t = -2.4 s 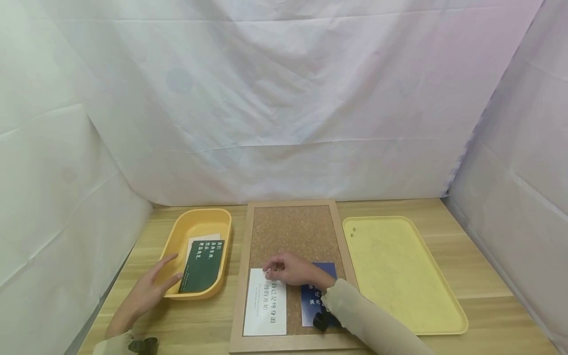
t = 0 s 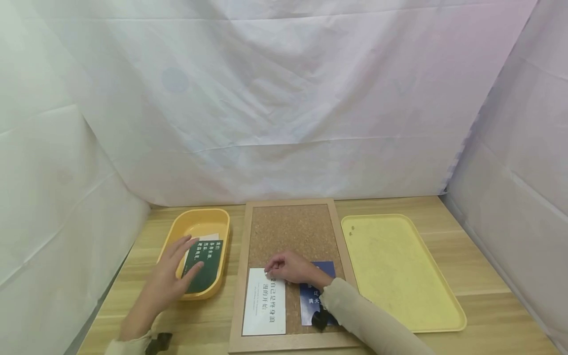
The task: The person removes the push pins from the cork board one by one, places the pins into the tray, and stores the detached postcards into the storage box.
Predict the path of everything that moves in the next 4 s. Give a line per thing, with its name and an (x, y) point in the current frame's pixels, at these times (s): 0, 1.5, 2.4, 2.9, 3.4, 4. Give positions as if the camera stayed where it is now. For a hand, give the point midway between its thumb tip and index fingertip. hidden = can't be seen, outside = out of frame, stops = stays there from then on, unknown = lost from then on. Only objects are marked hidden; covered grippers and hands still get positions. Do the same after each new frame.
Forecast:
left hand: (198, 255) (264, 296) (277, 317) (277, 318) unknown

